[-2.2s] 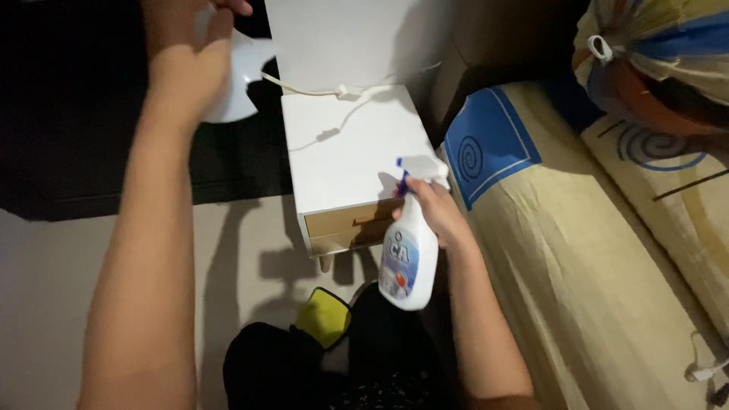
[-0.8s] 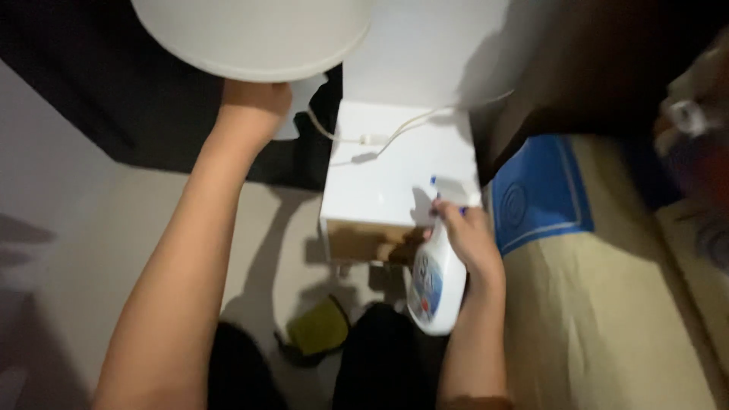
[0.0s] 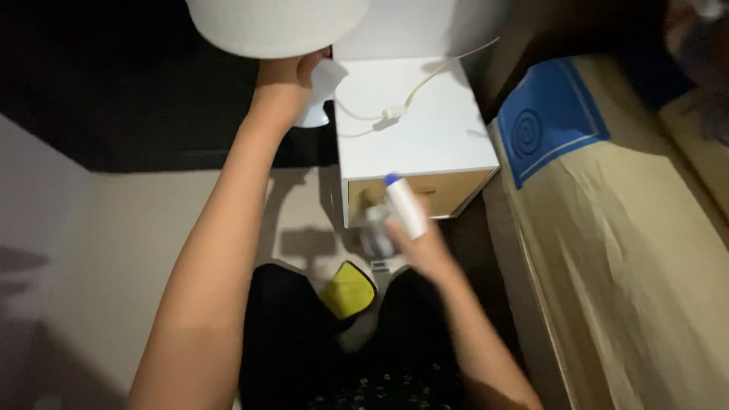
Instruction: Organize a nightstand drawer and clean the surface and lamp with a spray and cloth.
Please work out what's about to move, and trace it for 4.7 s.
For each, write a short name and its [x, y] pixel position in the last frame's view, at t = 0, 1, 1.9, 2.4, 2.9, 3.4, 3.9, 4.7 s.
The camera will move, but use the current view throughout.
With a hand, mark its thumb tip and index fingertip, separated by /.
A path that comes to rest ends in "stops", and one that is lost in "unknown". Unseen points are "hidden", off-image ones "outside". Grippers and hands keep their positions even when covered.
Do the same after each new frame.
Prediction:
white table lamp: [285, 36] [293, 97] outside outside outside outside outside outside
white spray bottle with blue nozzle: [391, 222] [331, 233] stops
yellow cloth with dark trim: [347, 292] [350, 289] [453, 137] [405, 139] [423, 86] [471, 110] [397, 123] [475, 112]
left hand: [317, 52]/[321, 50] [298, 108]/[289, 90] outside outside outside outside outside outside
right hand: [388, 219]/[404, 195] [368, 269]/[372, 265] [462, 91]/[467, 58] [362, 144]/[352, 116] [372, 75]/[382, 55] [436, 102]/[472, 78] [355, 129]/[349, 111] [454, 105]/[466, 87]

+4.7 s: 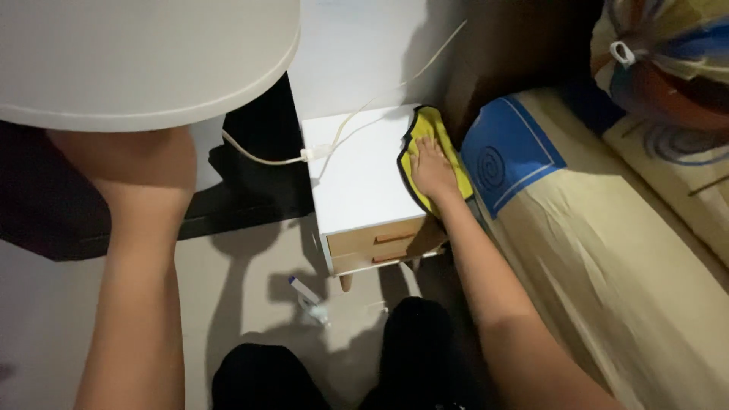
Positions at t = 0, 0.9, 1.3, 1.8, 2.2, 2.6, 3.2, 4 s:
white table lamp: [148, 89] [156, 68] [175, 86] [177, 80] [177, 83] [181, 62] [157, 59] [174, 69]
yellow cloth with dark trim: [433, 162] [414, 170] [343, 196] [438, 181] [341, 202] [310, 219] [313, 214] [341, 178]
left hand: [159, 91]/[135, 70] [191, 76]/[167, 61] [192, 89]/[177, 72] [198, 87]/[174, 69] [183, 86]/[173, 59] [210, 73]/[188, 53] [198, 65]/[158, 36] [203, 82]/[174, 51]
right hand: [413, 154]/[421, 136] [426, 153]/[455, 132] [333, 184]/[340, 151] [437, 180]/[446, 168] [358, 197]/[354, 184] [319, 222]/[314, 203] [320, 195]/[311, 187] [326, 170]/[318, 161]

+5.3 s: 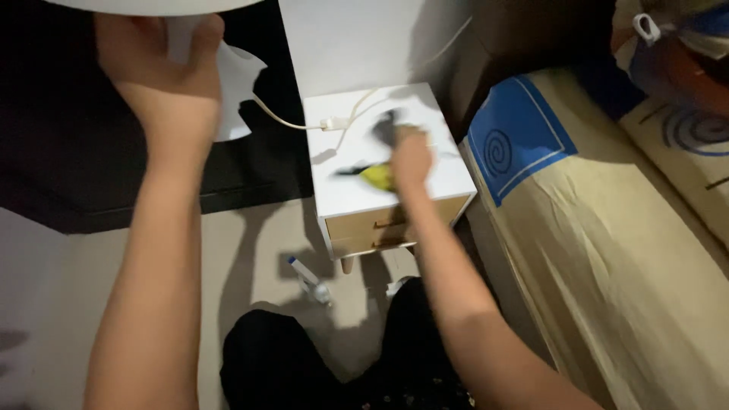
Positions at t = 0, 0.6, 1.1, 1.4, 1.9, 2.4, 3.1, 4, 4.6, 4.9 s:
white table lamp: [185, 32] outside outside outside outside [197, 8] [182, 10] [188, 6] [223, 24] [202, 6]
yellow cloth with dark trim: [390, 157] [381, 120] [408, 126] [324, 273] [417, 180] [425, 163] [373, 162] [371, 275] [287, 253] [442, 190]
left hand: [219, 25]/outside [182, 12]/outside [210, 22]/outside [212, 36]/outside [208, 40]/outside [232, 42]/outside [218, 26]/outside outside outside [231, 13]/outside
right hand: [395, 145]/[391, 135] [384, 110]/[388, 110] [412, 114]/[408, 104] [333, 239]/[313, 231] [427, 171]/[430, 165] [430, 139]/[433, 129] [361, 142]/[363, 140] [335, 281]/[336, 259] [288, 255]/[273, 227] [442, 175]/[444, 166]

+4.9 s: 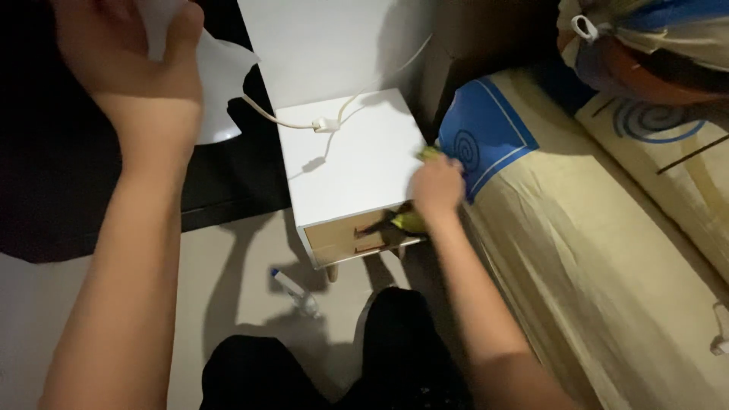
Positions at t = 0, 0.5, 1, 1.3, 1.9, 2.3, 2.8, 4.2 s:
white table lamp: [165, 28] [149, 12] outside outside [138, 2] [228, 16] [284, 42] [320, 61]
yellow cloth with dark trim: [421, 196] [345, 173] [339, 146] [300, 172] [307, 193] [395, 279] [405, 178] [395, 191]
left hand: [196, 35]/[152, 1] [180, 47]/[130, 5] [168, 37]/[115, 20] [150, 42]/[102, 23] [187, 20]/[127, 2] [277, 60]/[241, 19] [314, 102]/[290, 77] [345, 139]/[323, 118]
right hand: [421, 181]/[422, 172] [340, 145]/[334, 137] [338, 118]/[340, 119] [289, 145]/[283, 137] [298, 179]/[289, 160] [388, 253]/[381, 240] [410, 150]/[415, 125] [383, 175]/[379, 158]

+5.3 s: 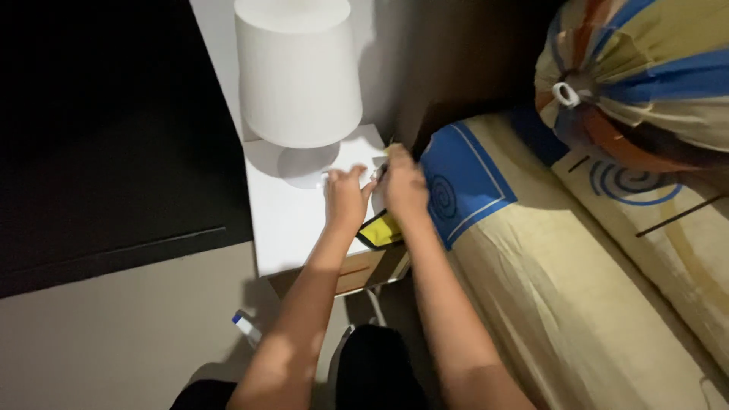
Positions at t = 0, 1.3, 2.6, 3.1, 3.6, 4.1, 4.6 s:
white table lamp: [302, 97] [304, 96] [324, 93] [323, 93] [318, 89] [322, 94] [317, 90]
yellow cloth with dark trim: [387, 205] [309, 195] [320, 148] [324, 157] [321, 151] [324, 155] [310, 169]
left hand: [369, 187]/[364, 175] [289, 163]/[298, 159] [330, 162]/[317, 151] [327, 148]/[323, 139] [328, 152]/[324, 138] [327, 147]/[318, 149] [318, 148]/[302, 142]
right hand: [393, 173]/[394, 152] [332, 150]/[334, 140] [299, 153]/[280, 132] [305, 172]/[283, 159] [302, 162]/[279, 151] [308, 167]/[282, 150] [292, 173]/[268, 153]

